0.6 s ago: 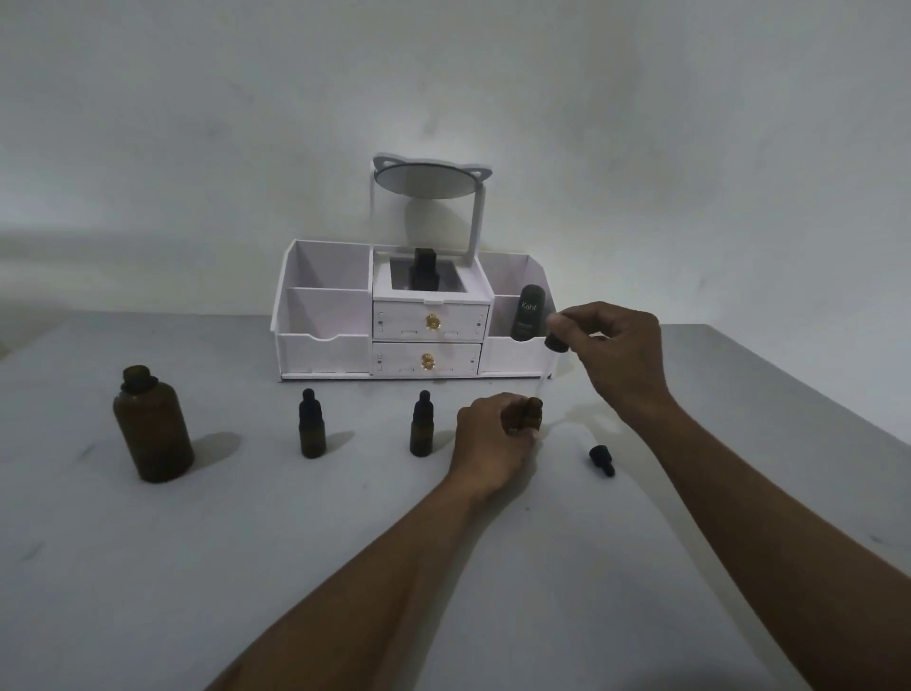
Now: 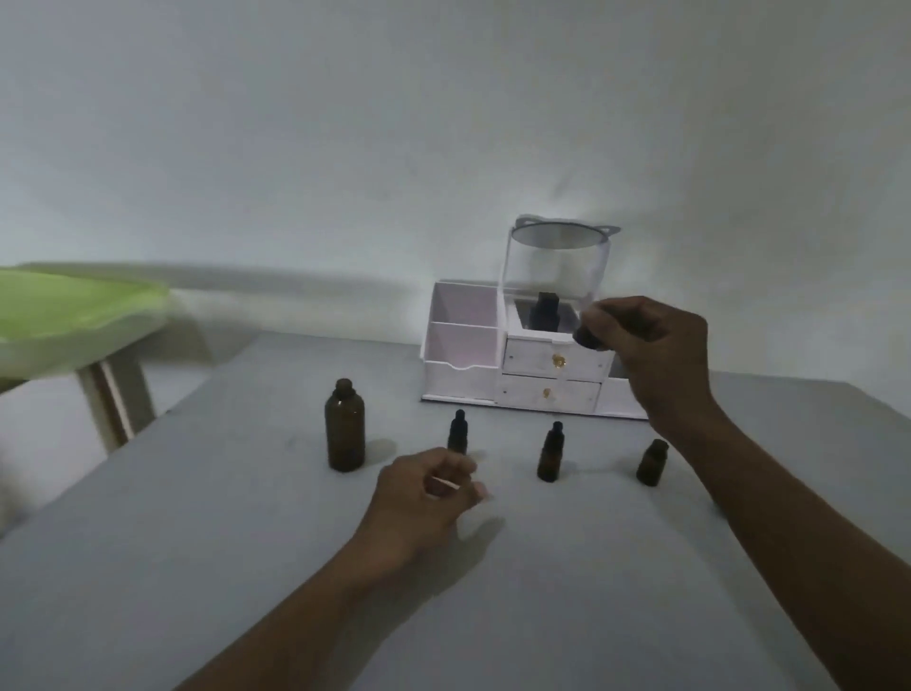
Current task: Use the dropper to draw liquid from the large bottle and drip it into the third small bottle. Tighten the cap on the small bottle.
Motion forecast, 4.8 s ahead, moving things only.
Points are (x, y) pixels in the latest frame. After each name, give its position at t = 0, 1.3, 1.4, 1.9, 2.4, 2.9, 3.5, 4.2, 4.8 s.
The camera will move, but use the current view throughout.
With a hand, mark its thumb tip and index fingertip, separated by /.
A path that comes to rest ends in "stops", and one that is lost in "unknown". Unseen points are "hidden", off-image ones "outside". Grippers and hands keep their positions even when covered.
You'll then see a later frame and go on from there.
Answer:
large black dropper cap: (587, 335) (340, 387) stops
small black dropper cap: (724, 508) (724, 508) (724, 508) (724, 508) (733, 485) (742, 462) (699, 421) (659, 439) (660, 439)
left hand: (486, 484)/(480, 469) (359, 430)/(333, 401) (359, 430)/(333, 401) (337, 455)/(322, 446) (621, 527)/(608, 510) (677, 473)/(648, 430) (655, 465)/(643, 439) (660, 462)/(654, 446) (659, 462)/(656, 444)
right hand: (588, 310)/(589, 302) (331, 368)/(336, 366) (333, 369)/(338, 367) (394, 393)/(397, 371) (708, 489)/(712, 464) (722, 466)/(736, 448) (684, 425)/(696, 410) (647, 441)/(662, 421) (648, 441)/(656, 425)

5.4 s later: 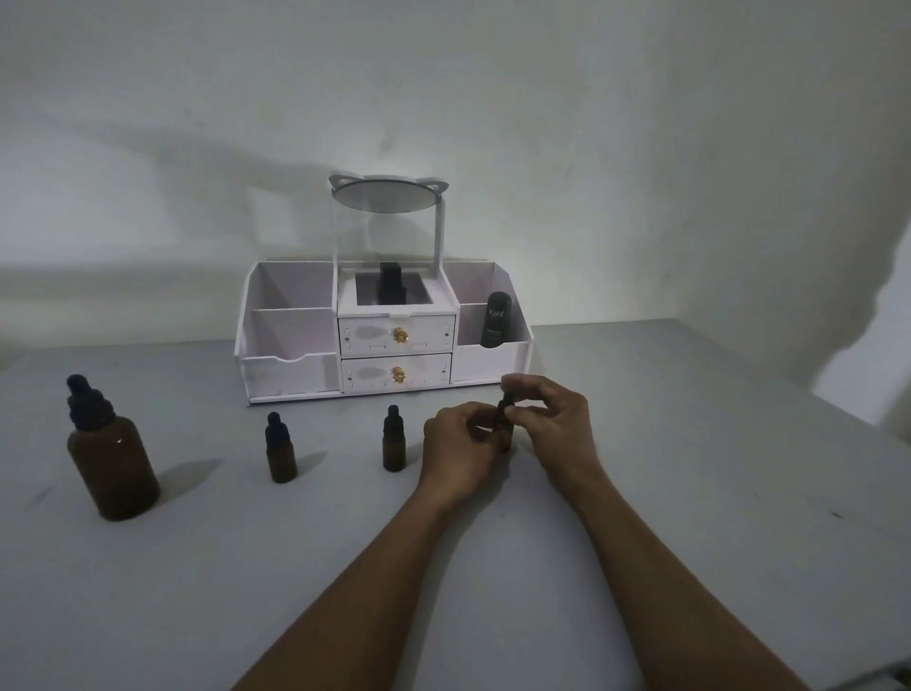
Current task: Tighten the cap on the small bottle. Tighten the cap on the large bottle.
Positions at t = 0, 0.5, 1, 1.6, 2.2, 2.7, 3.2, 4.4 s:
left hand: (510, 427)/(506, 409) (509, 427)/(506, 409) (491, 450)/(471, 418) (68, 459)/(29, 421) (131, 473)/(128, 444) (126, 475)/(124, 448) stops
right hand: (509, 408)/(504, 383) (502, 408)/(501, 389) (518, 395)/(526, 367) (132, 409)/(119, 367) (45, 422)/(81, 387) (53, 406)/(71, 366) (90, 409)/(71, 367) (89, 413)/(79, 386)

